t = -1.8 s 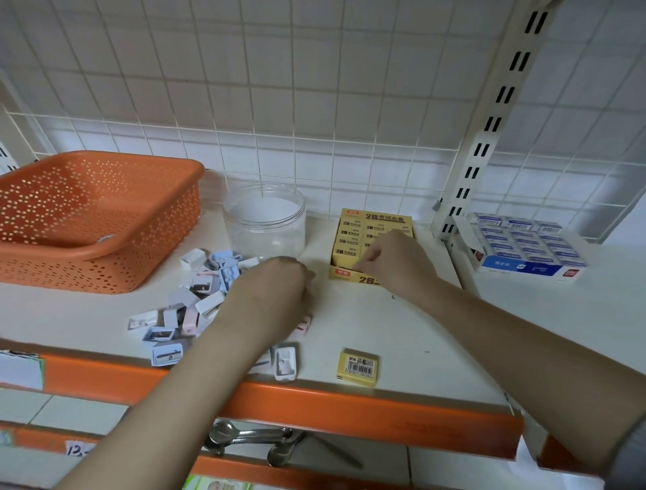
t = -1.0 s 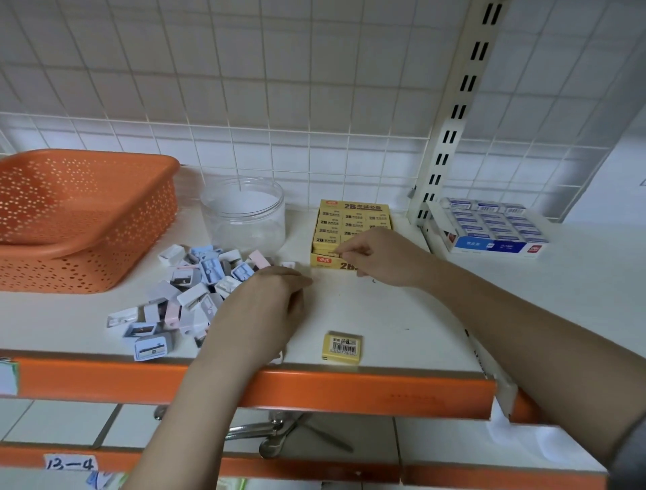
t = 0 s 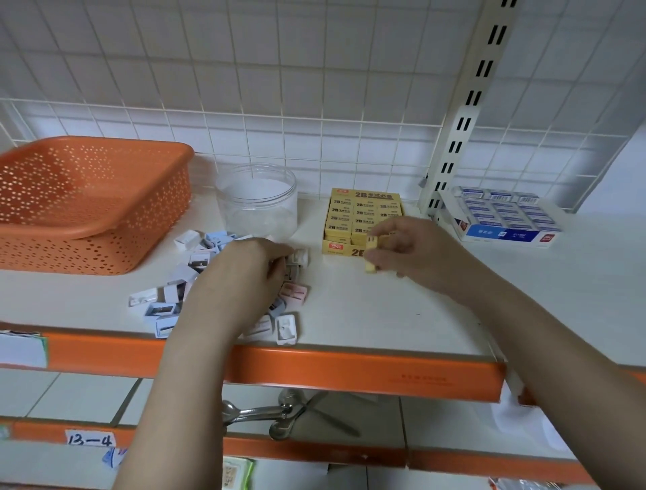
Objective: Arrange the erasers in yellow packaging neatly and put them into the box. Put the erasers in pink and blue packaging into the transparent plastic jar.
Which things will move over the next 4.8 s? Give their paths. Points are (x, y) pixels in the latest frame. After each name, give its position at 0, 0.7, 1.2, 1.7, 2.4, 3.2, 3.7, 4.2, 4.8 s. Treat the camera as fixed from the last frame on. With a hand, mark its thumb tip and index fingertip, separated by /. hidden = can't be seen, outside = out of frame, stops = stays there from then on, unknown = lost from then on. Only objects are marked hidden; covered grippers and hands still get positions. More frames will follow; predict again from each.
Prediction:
yellow eraser: (371, 253) (352, 227) (365, 212) (352, 232) (346, 237) hidden hidden hidden hidden
left hand: (278, 256)/(300, 248) (272, 253)/(290, 248) (282, 233)/(303, 222) (278, 237)/(301, 228) (264, 255)/(291, 248) (269, 265)/(290, 260) (260, 259)/(281, 250) (193, 258)/(215, 247) (173, 257)/(193, 243)
right hand: (362, 254)/(363, 240) (352, 234)/(347, 213) (363, 201)/(359, 185) (344, 224)/(335, 214) (345, 225)/(342, 224) (344, 242)/(346, 237) (351, 243)/(345, 236) (342, 233)/(334, 222) (274, 241)/(285, 236)

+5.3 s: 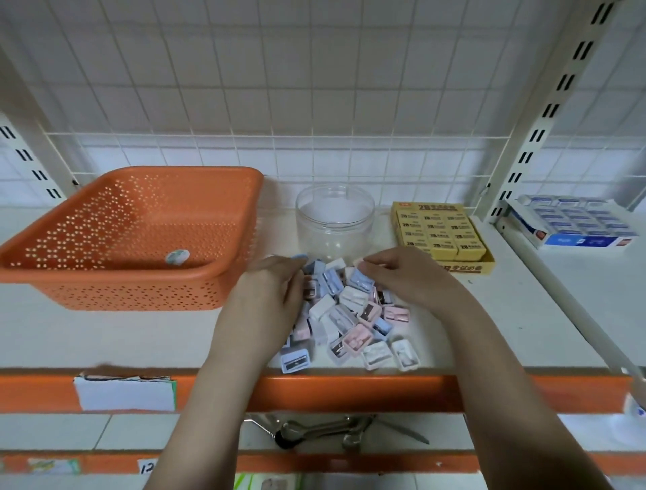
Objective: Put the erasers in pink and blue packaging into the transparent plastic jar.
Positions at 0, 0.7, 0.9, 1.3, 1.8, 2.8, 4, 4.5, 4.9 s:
pink sharpener: (373, 261) (384, 252) (398, 249) (373, 211) (364, 222) (347, 246) hidden hidden hidden
white sharpener: (322, 307) (322, 307) (322, 307) (323, 303) (308, 262) hidden hidden hidden hidden
lavender sharpener: hidden hidden hidden hidden hidden (293, 304) (292, 291) (335, 201) hidden
left hand: (296, 277)/(306, 264) (317, 289)/(321, 274) (336, 334)/(323, 303) (320, 318)/(315, 310) (301, 269)/(305, 250) (307, 196)/(317, 189) (300, 295)/(293, 266) (341, 200)/(330, 190) (329, 197)/(322, 182)
right hand: (357, 262)/(355, 262) (384, 253)/(382, 254) (395, 250)/(393, 254) (370, 211)/(374, 207) (341, 218)/(354, 206) (349, 299)/(356, 282) (361, 203)/(361, 212) (384, 289)/(383, 281) (363, 298)/(367, 278)

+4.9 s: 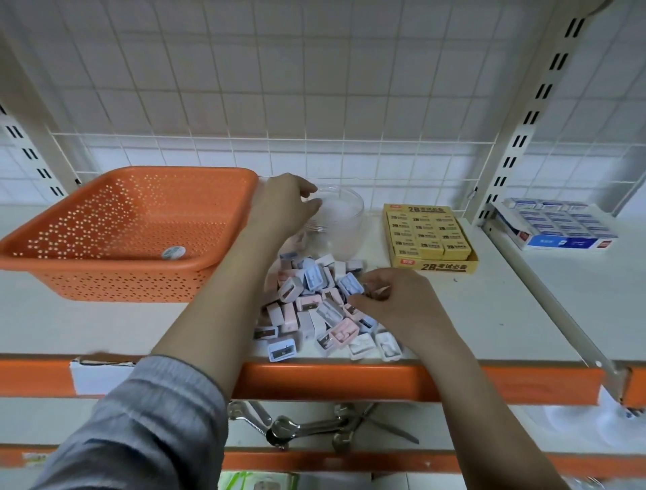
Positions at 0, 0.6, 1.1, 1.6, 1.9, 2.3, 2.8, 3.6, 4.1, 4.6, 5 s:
blue sharpener: (350, 286) (362, 224) hidden hidden hidden hidden hidden hidden hidden hidden hidden
pale lavender sharpener: hidden hidden (288, 291) (295, 259) hidden hidden hidden hidden hidden hidden hidden
pink sharpener: (357, 308) (357, 308) (357, 308) (357, 308) (357, 308) (357, 308) (361, 219) hidden hidden hidden hidden
lavender sharpener: (330, 312) (330, 312) (330, 312) (330, 312) (330, 312) (330, 312) (330, 312) (329, 312) (345, 271) (323, 209) hidden
pink sharpener: (381, 308) (381, 308) (381, 308) (381, 308) (381, 308) (381, 308) (381, 308) (381, 308) (381, 308) (382, 309) (377, 263)
left hand: (319, 196)/(313, 183) (293, 275)/(294, 267) (300, 290)/(296, 268) (309, 255)/(298, 240) (333, 196)/(329, 196) (321, 198)/(320, 190) (313, 290)/(317, 274) (332, 311)/(340, 297) (346, 274)/(349, 260) (324, 206)/(321, 200) (300, 220)/(301, 214)
right hand: (349, 293)/(355, 274) (359, 230)/(359, 238) (337, 210)/(350, 209) (372, 258)/(372, 251) (365, 306)/(365, 289) (355, 319)/(348, 291) (358, 224)/(363, 214) (357, 195)/(354, 199) (392, 277)/(391, 267) (381, 321)/(378, 307) (379, 264)/(377, 256)

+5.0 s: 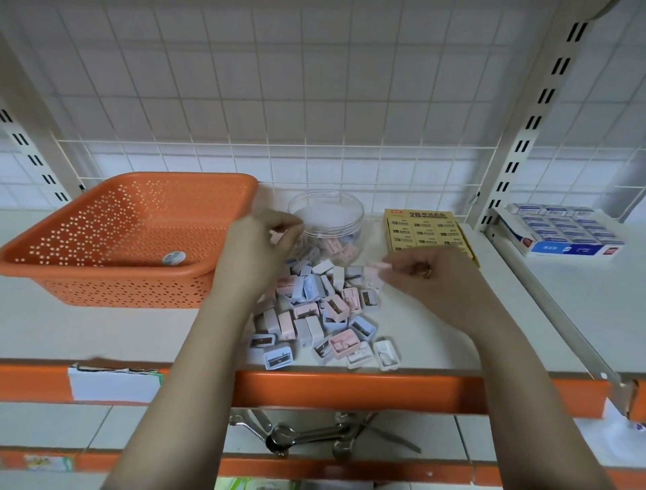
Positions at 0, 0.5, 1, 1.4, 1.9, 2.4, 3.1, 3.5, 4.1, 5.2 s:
blue sharpener: (314, 287) (314, 287) (313, 286) (315, 273) (322, 205) hidden hidden hidden hidden hidden
lavender sharpener: (369, 297) (369, 297) (369, 297) (369, 297) (372, 299) (390, 280) (340, 213) hidden hidden hidden
blue sharpener: (278, 357) (278, 357) (278, 357) (278, 357) (278, 357) (278, 357) (278, 357) (276, 351) (285, 315) hidden
pink sharpener: (344, 341) (344, 341) (344, 341) (344, 341) (344, 341) (344, 341) (344, 341) (344, 341) (346, 339) (370, 280)
left hand: (298, 226)/(300, 220) (290, 300)/(291, 284) (318, 294)/(309, 263) (323, 282)/(314, 250) (326, 210)/(325, 203) (321, 209)/(317, 191) (308, 318)/(305, 298) (298, 348)/(294, 326) (293, 325)/(292, 303) (320, 219)/(325, 221)
right hand: (377, 271)/(375, 264) (331, 204)/(340, 201) (361, 218)/(360, 214) (370, 309)/(367, 281) (361, 307)/(363, 291) (387, 284)/(383, 266) (342, 196)/(344, 195) (343, 240)/(341, 229) (342, 358)/(329, 322) (365, 287)/(364, 277)

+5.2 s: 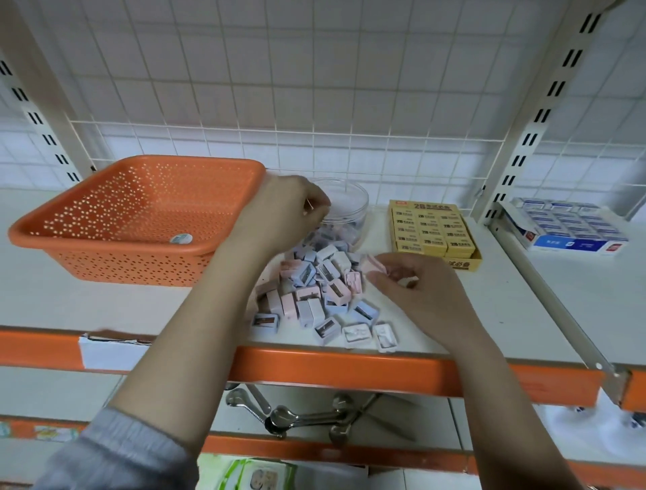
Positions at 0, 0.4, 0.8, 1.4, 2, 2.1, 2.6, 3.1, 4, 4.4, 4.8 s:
pink sharpener: (371, 266) (350, 186) hidden hidden hidden hidden hidden hidden hidden hidden hidden
pale lavender sharpener: hidden hidden hidden hidden (311, 214) (327, 197) hidden hidden hidden hidden hidden
white sharpener: (385, 336) (385, 336) (385, 336) (385, 336) (382, 332) (391, 327) (396, 270) (341, 184) hidden hidden hidden
blue sharpener: (265, 321) (265, 321) (265, 321) (265, 321) (265, 321) (265, 321) (265, 321) (270, 314) (330, 194) hidden hidden
blue sharpener: (363, 310) (363, 310) (363, 310) (363, 310) (363, 310) (363, 310) (363, 310) (363, 310) (360, 310) (364, 309) (366, 262)
left hand: (324, 204)/(329, 207) (291, 294)/(297, 285) (266, 327)/(269, 296) (263, 324)/(267, 290) (325, 221)/(328, 199) (337, 206)/(341, 187) (329, 207)/(331, 196) (287, 324)/(270, 293) (333, 199)/(330, 188) (319, 197)/(318, 180) (285, 278)/(295, 264)
right hand: (367, 271)/(366, 260) (344, 189)/(351, 180) (339, 194)/(346, 186) (361, 333)/(369, 312) (373, 343)/(373, 323) (383, 338)/(381, 321) (390, 279)/(395, 263) (330, 191)/(335, 179) (356, 310)/(363, 293) (351, 316)/(373, 307) (368, 255)/(369, 262)

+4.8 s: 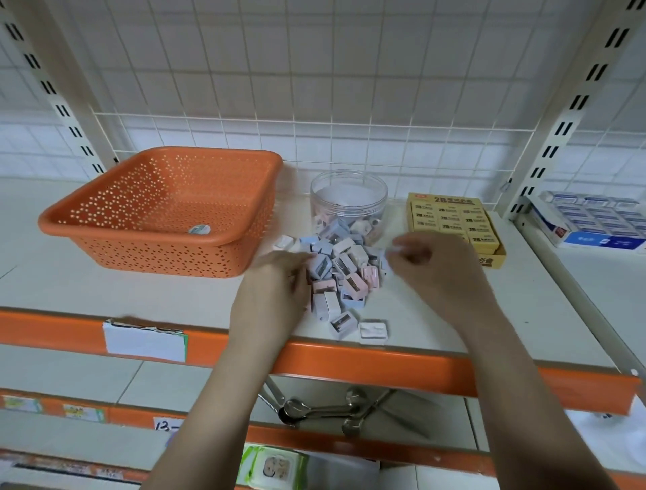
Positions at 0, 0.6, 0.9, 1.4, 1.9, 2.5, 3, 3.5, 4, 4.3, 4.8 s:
lavender sharpener: hidden (282, 274) (296, 245) (349, 173) hidden hidden hidden hidden hidden hidden hidden
white sharpener: (373, 330) (373, 330) (373, 330) (371, 329) (383, 257) hidden hidden hidden hidden hidden hidden
pink sharpener: (305, 298) (305, 298) (305, 298) (305, 298) (305, 298) (304, 296) (304, 303) (322, 228) hidden hidden hidden
white sharpener: (387, 265) (387, 265) (387, 265) (387, 265) (387, 265) (387, 265) (387, 265) (387, 267) (412, 270) (400, 217) hidden
left hand: (302, 270)/(312, 256) (275, 278)/(281, 280) (290, 257)/(288, 235) (347, 174)/(341, 181) (322, 206)/(327, 192) (319, 304)/(306, 265) (309, 317)/(317, 279) (331, 241)/(317, 225) (340, 185)/(327, 173) (317, 210)/(317, 205) (293, 280)/(279, 267)
right hand: (387, 249)/(387, 257) (348, 180)/(351, 180) (362, 203)/(362, 196) (361, 342)/(354, 316) (376, 266)/(376, 252) (353, 177)/(361, 175) (391, 214)/(390, 214) (386, 273)/(382, 255) (405, 273)/(412, 263) (396, 222)/(399, 211) (371, 162)/(370, 157)

